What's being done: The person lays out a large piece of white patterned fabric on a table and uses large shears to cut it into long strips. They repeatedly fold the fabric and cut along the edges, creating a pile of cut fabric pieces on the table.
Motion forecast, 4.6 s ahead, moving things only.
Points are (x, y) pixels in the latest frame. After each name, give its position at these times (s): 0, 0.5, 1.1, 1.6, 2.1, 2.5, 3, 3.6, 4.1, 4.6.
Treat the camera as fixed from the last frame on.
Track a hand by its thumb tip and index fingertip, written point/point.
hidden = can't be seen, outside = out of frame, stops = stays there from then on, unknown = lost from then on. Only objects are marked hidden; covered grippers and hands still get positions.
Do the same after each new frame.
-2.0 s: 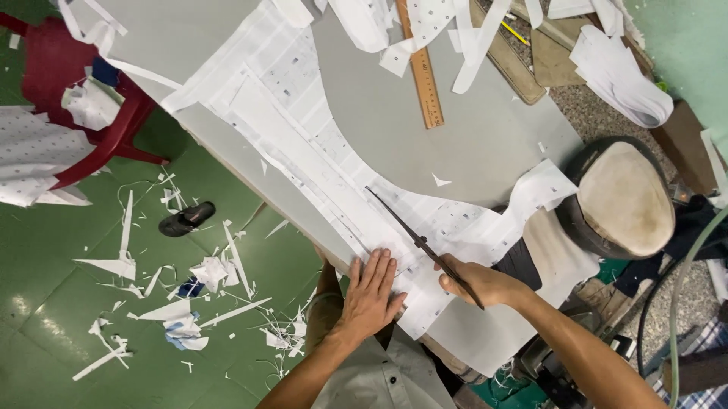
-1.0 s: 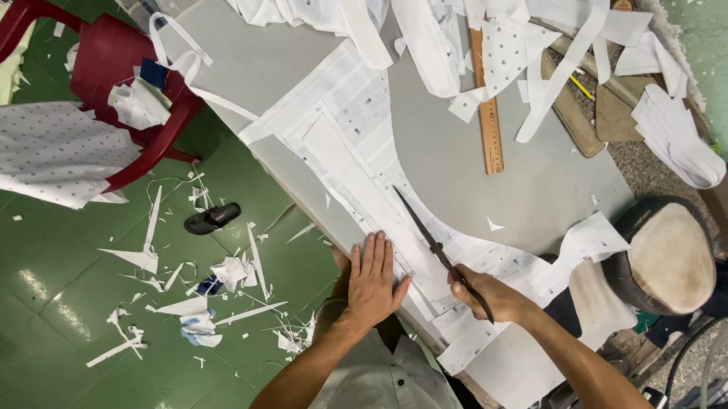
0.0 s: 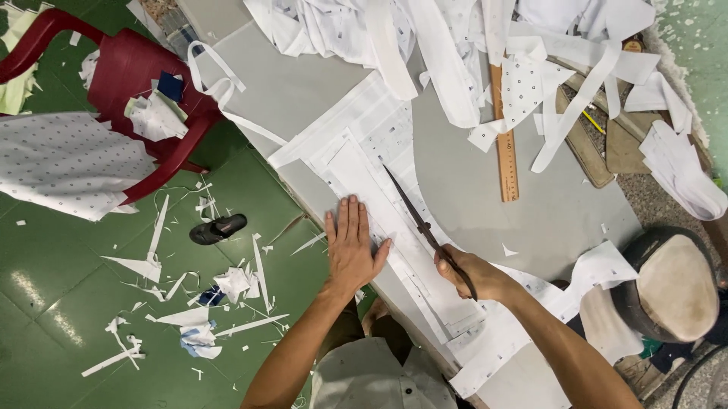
large black shears: (424, 227) (409, 204) (399, 188) (398, 182) (410, 231) (388, 259) (306, 250) (277, 213) (280, 206) (295, 189)
large white patterned fabric with curved edge: (421, 222) (417, 218) (415, 212) (414, 207) (423, 210) (422, 225) stops
rectangular white fabric panel: (392, 227) (396, 231) (398, 231) (401, 233) (402, 241) stops
left hand: (391, 237)/(364, 203) (390, 236)/(363, 202) (387, 237)/(363, 202) (386, 238)/(364, 203) (322, 127)/(316, 97) (341, 119)/(329, 121) (316, 138)/(315, 123) (294, 148)/(295, 138) stops
right hand: (435, 258)/(439, 271) (417, 232)/(423, 245) (406, 215)/(416, 231) (405, 210)/(420, 226) (408, 266)/(419, 276) (373, 300)/(361, 299) (286, 291)/(275, 289) (237, 248)/(244, 252) (248, 238)/(244, 242) (271, 210)/(269, 211)

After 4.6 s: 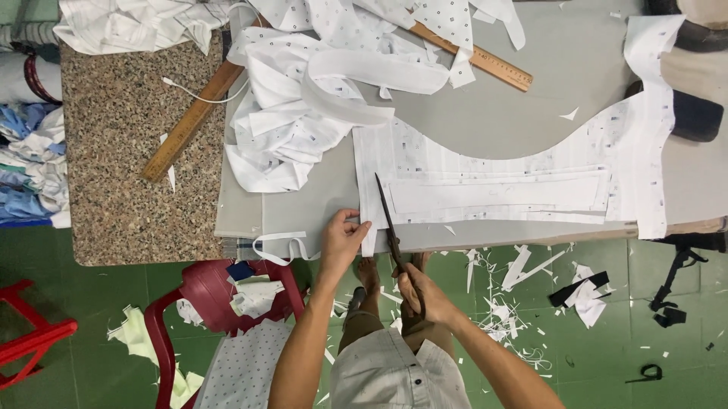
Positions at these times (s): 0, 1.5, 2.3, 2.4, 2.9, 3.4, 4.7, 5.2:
large black shears: (394, 242) (483, 158) (445, 157) (444, 158) (512, 140) (534, 183) (535, 106) (535, 106)
large white patterned fabric with curved edge: (498, 166) (461, 160) (468, 159) (467, 160) (489, 168) (504, 164) (480, 155) (480, 155)
rectangular white fabric panel: (496, 194) (496, 194) (496, 194) (496, 194) (496, 194) (496, 194) (480, 193) (433, 211)
left hand: (367, 223)/(358, 217) (392, 207)/(393, 216) (395, 204)/(385, 208) (394, 204)/(385, 209) (379, 186)/(353, 180) (322, 130)/(315, 123) (478, 191)/(443, 195) (423, 244)/(419, 244)
right hand: (401, 271)/(395, 271) (523, 157)/(527, 167) (479, 165)/(490, 159) (480, 167)/(492, 161) (552, 159)/(547, 166) (561, 217)/(553, 226) (608, 171)/(618, 154) (492, 237)/(480, 219)

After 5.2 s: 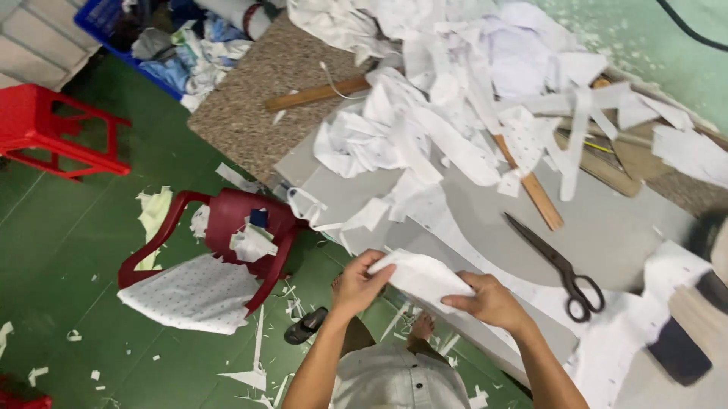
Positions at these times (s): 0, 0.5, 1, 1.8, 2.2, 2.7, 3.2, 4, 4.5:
large black shears: (561, 266) (561, 266) (561, 266) (561, 266) (534, 251) (600, 248) (612, 235) (629, 245) (629, 245)
large white patterned fabric with curved edge: (500, 278) (500, 278) (500, 278) (500, 278) (487, 275) (482, 272) (489, 276) (411, 227) (345, 219)
rectangular white fabric panel: (423, 277) (286, 241) (246, 240) stops
left hand: (393, 268)/(390, 266) (198, 210)/(200, 217) (191, 245)/(178, 252) (476, 273)/(477, 243) (475, 260)/(468, 253) (382, 235)/(376, 231) (435, 275)/(429, 255) (372, 232)/(373, 223) (319, 198)/(321, 198)
right hand: (444, 305)/(446, 288) (267, 231)/(280, 235) (278, 244)/(286, 224) (557, 287)/(560, 276) (542, 264)/(546, 251) (595, 262)/(609, 260) (610, 251)/(620, 251) (419, 222)/(419, 220) (383, 151)/(381, 145)

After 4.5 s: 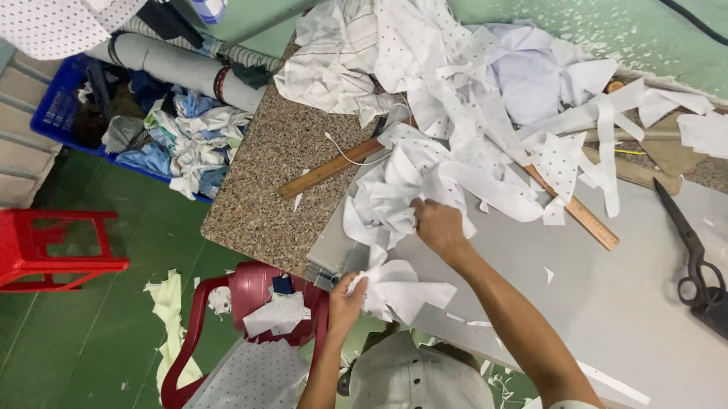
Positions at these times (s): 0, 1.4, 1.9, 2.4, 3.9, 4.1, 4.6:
long wide white fabric strip: (438, 199) (637, 333) (650, 336) (694, 356) (623, 282) (570, 291) (539, 297)
narrow curved white band: (478, 182) (505, 230) (558, 169) stops
left hand: (367, 282)/(368, 280) (477, 263)/(461, 250) (527, 209)/(526, 189) (613, 396)/(604, 394) (465, 226)/(478, 225) (423, 258)/(437, 252) (477, 295)/(485, 285)
right hand: (420, 216)/(415, 209) (646, 351)/(656, 341) (590, 333)/(592, 322) (570, 320)/(572, 327) outside (687, 367)/(684, 349) (649, 363)/(656, 364)

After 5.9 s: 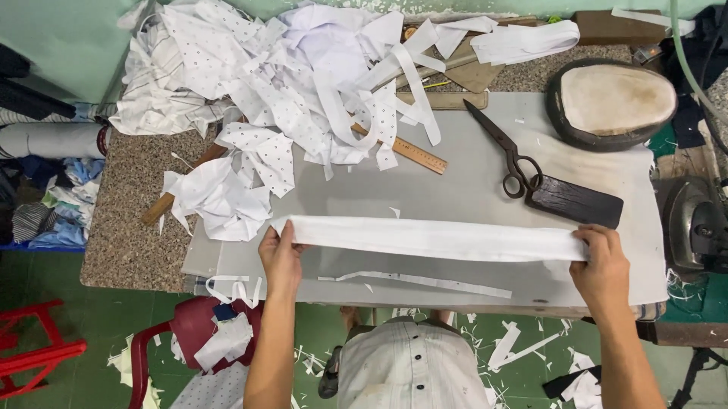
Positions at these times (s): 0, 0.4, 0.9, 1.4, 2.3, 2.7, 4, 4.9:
long wide white fabric strip: (432, 239) (416, 239) (411, 251) (438, 273) (425, 250) (424, 251) (431, 244) (431, 244)
white collar pattern strip: hidden hidden hidden hidden hidden hidden (439, 250) (404, 259)
left hand: (288, 223)/(289, 221) (276, 218)/(237, 211) (452, 257)/(455, 242) (313, 263)/(302, 271) (343, 245)/(336, 225) (308, 239)/(298, 221) (371, 262)/(384, 244) (334, 260)/(335, 249)
right hand: (585, 264)/(580, 235) (577, 243)/(577, 242) (505, 251)/(505, 247) (584, 248)/(593, 250) (500, 254)/(504, 236) (534, 251)/(547, 237) (516, 240)/(518, 242) (481, 249)/(486, 253)

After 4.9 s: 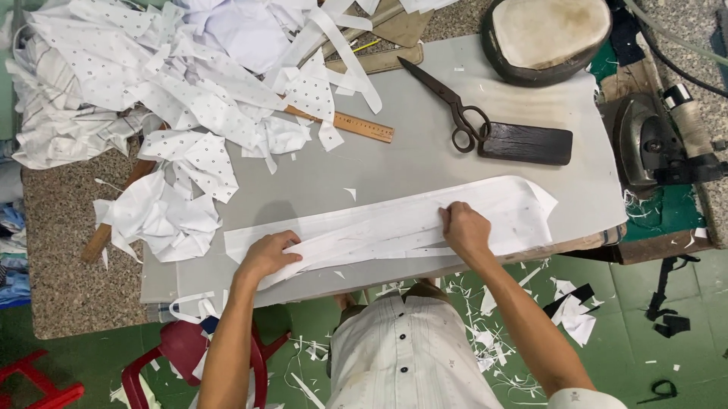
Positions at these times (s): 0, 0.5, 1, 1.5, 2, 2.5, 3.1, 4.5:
large black shears: (453, 100) (453, 100) (453, 100) (453, 100) (450, 98) (436, 92) (508, 306) (497, 266)
white collar pattern strip: (370, 241) (368, 241) (366, 241) (364, 237) (360, 236) (360, 236) (353, 244) (349, 249)
left hand: (299, 258)/(298, 245) (282, 251)/(274, 243) (327, 274)/(308, 257) (330, 271)/(303, 250) (333, 280)/(306, 260) (385, 288)/(362, 268) (388, 262)/(367, 239) (387, 262)/(368, 241)
right hand: (445, 213)/(451, 216) (454, 225)/(461, 228) (440, 248)/(442, 224) (444, 249)/(445, 220) (470, 159)/(458, 129) (448, 125)/(449, 103) (513, 342)/(521, 352) (506, 291)/(497, 306)

